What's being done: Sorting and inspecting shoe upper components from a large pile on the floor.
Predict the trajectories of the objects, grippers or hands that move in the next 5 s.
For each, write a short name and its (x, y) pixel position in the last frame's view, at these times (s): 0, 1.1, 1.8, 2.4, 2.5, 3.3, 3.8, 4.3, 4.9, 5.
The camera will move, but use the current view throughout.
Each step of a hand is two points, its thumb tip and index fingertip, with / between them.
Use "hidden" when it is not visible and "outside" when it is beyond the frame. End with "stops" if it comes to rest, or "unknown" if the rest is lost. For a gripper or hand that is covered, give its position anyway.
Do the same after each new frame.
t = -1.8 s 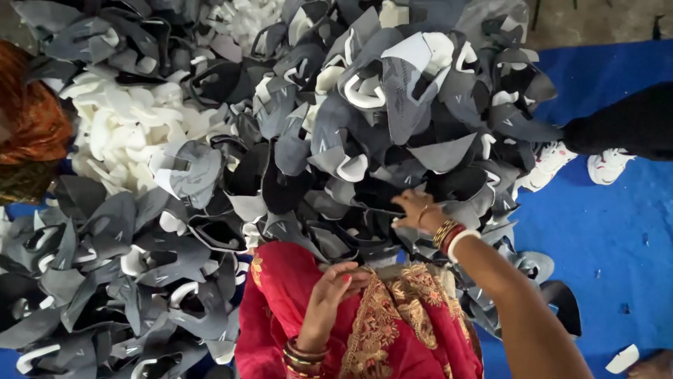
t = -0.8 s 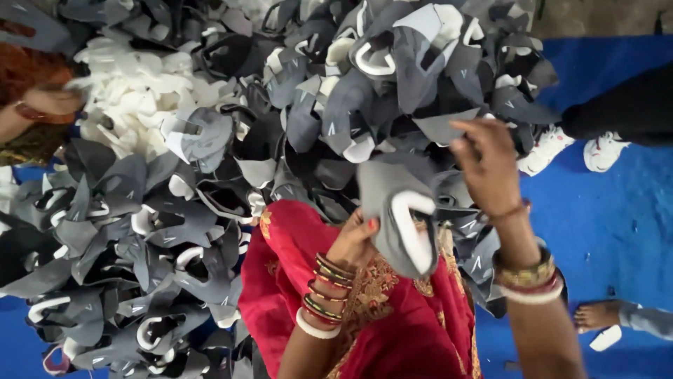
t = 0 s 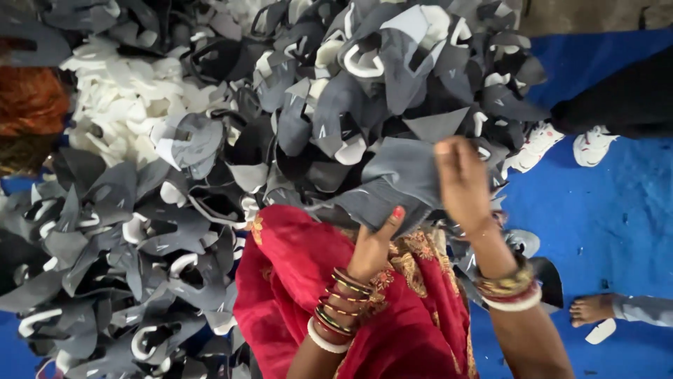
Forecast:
gray shoe upper with white padding: (391, 184) (410, 228) (423, 224) (445, 238) (446, 235) (471, 229) (419, 233) (428, 228) (412, 305) (422, 309)
left hand: (399, 214)/(400, 202) (439, 233)/(444, 227) (439, 264)/(437, 228) (438, 257)/(431, 239) (439, 250)/(436, 240) (415, 237)/(439, 227) (441, 284)/(449, 260) (440, 245)/(438, 236) (403, 307)/(422, 271) (391, 292)/(420, 283)
right hand: (441, 145)/(437, 152) (461, 190)/(460, 202) (479, 223)/(472, 225) (456, 240)/(464, 233) (462, 233)/(477, 243) (525, 239)/(507, 229) (440, 277)/(441, 244) (462, 241)/(461, 236) (437, 295)/(430, 259) (434, 295)/(425, 273)

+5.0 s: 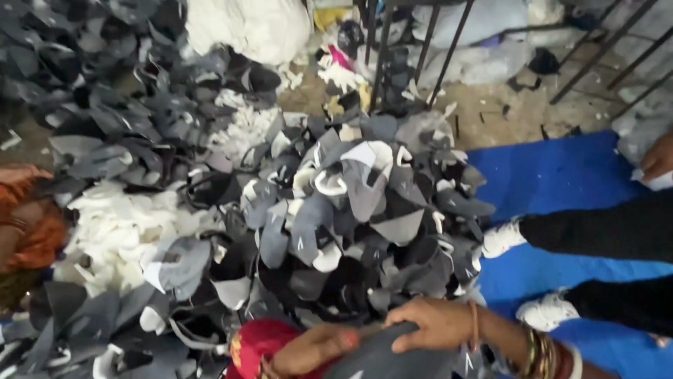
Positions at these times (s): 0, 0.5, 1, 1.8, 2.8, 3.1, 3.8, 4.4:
gray shoe upper with white padding: (387, 356) (410, 84) hidden hidden hidden hidden hidden hidden
gray shoe upper with white padding: (400, 225) (400, 225) (388, 183) (339, 243) (368, 269) (386, 284) (383, 287) (413, 266)
left hand: (352, 336)/(381, 329) (336, 276)/(344, 267) (341, 277)/(348, 271) (327, 261)/(349, 247) (366, 283)/(371, 274) (394, 276)/(400, 273) (406, 310)/(410, 301) (393, 313)/(393, 284)
right hand: (396, 340)/(388, 323) (404, 119)/(396, 108) (378, 206)/(381, 203) (345, 283)/(348, 252) (394, 247)/(403, 264) (416, 261)/(418, 270) (417, 258)/(421, 273) (498, 257)/(443, 243)

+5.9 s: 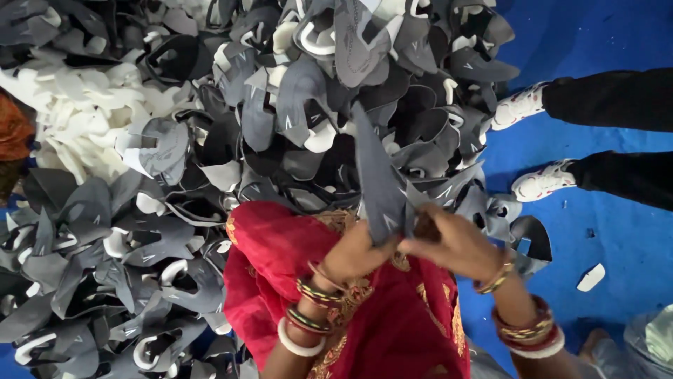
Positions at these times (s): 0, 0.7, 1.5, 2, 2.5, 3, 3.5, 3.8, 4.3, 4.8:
gray shoe upper with white padding: (383, 189) (387, 204) (403, 206) (445, 120) hidden hidden hidden hidden hidden hidden
gray shoe upper with white padding: hidden hidden hidden hidden (412, 155) (420, 146) (415, 193) (381, 210) (367, 218) (397, 221)
left hand: (397, 242)/(404, 230) (407, 231)/(403, 225) (396, 215)/(399, 215) (326, 200)/(329, 179) (350, 202)/(360, 197) (349, 203)/(358, 195) (332, 178)/(342, 157) (358, 206)/(387, 187) (345, 202)/(365, 191) (378, 207)/(401, 198)
right hand: (411, 238)/(416, 224) (435, 220)/(436, 214) (442, 214)/(453, 189) (504, 26)/(489, 44) (408, 130)/(410, 124) (409, 167)/(409, 159) (456, 150)/(470, 151) (401, 161)/(407, 159) (387, 175)/(386, 172) (403, 179)/(400, 177)

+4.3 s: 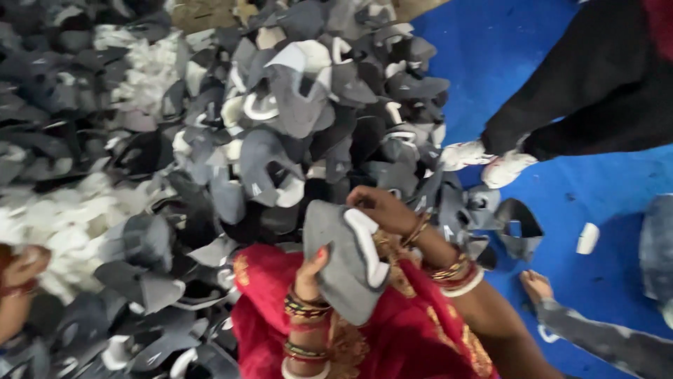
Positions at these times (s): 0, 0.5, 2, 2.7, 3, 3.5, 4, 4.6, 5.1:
gray shoe upper with white padding: (345, 259) (369, 255) (331, 222) (365, 221) (355, 221) (366, 215) (350, 237) (380, 236) (375, 228)
left hand: (321, 249)/(338, 232) (348, 247)/(370, 230) (324, 230)/(349, 220) (366, 243)/(379, 218) (374, 235)/(373, 216) (357, 235)/(356, 221) (338, 250)/(338, 233) (377, 228)/(379, 227) (367, 215)/(376, 220)
right hand: (353, 210)/(352, 208) (368, 209)/(366, 207) (348, 260)/(351, 226) (399, 225)/(400, 220) (398, 221)/(397, 214) (407, 197)/(405, 196) (357, 200)/(366, 210) (384, 204)/(388, 216) (378, 196)/(383, 207)

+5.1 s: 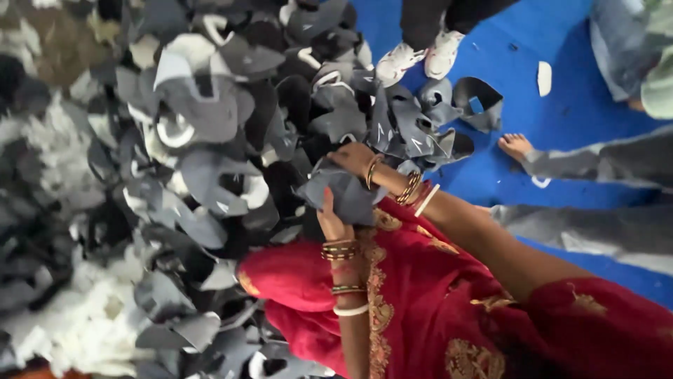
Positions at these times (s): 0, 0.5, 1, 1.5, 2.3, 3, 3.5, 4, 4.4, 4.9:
gray shoe upper with white padding: (339, 193) (335, 202) (334, 195) (328, 199) (332, 166) (352, 199) (347, 195) (348, 217) (325, 226) (322, 200)
left hand: (322, 188)/(335, 186) (326, 198)/(329, 190) (336, 190)/(336, 188) (348, 201)/(340, 189) (327, 217)/(325, 202) (357, 205)/(355, 200) (348, 199)/(345, 201) (253, 254)/(311, 217) (387, 257)/(361, 228) (336, 215)/(336, 210)
right hand: (329, 159)/(342, 164) (330, 164)/(343, 167) (333, 153)/(343, 155) (329, 152)/(345, 157) (380, 168)/(382, 161) (359, 178)/(367, 171) (349, 173)/(360, 173) (367, 178)/(353, 176) (370, 251)/(346, 225) (347, 184)/(346, 181)

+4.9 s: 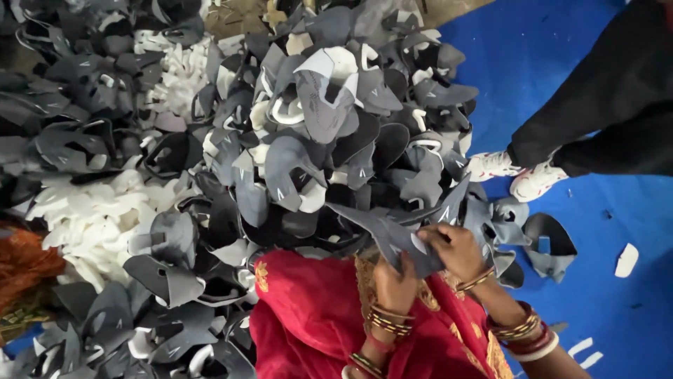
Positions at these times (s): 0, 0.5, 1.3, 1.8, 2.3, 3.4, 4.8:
gray shoe upper with white padding: (397, 232) (413, 256) hidden hidden hidden hidden hidden
gray shoe upper with white padding: hidden hidden (384, 215) (387, 219) (337, 220) (345, 246) (401, 260)
left hand: (406, 252)/(407, 248) (408, 262)/(406, 258) (316, 260)/(324, 242) (334, 261)/(340, 245) (300, 235)/(340, 215) (367, 258)/(363, 242) (403, 243)/(412, 238)
right hand: (427, 233)/(425, 230) (409, 228)/(415, 187) (356, 99)/(358, 96) (410, 236)/(396, 210) (411, 216)/(391, 204) (369, 192)/(379, 206) (416, 203)/(423, 213)

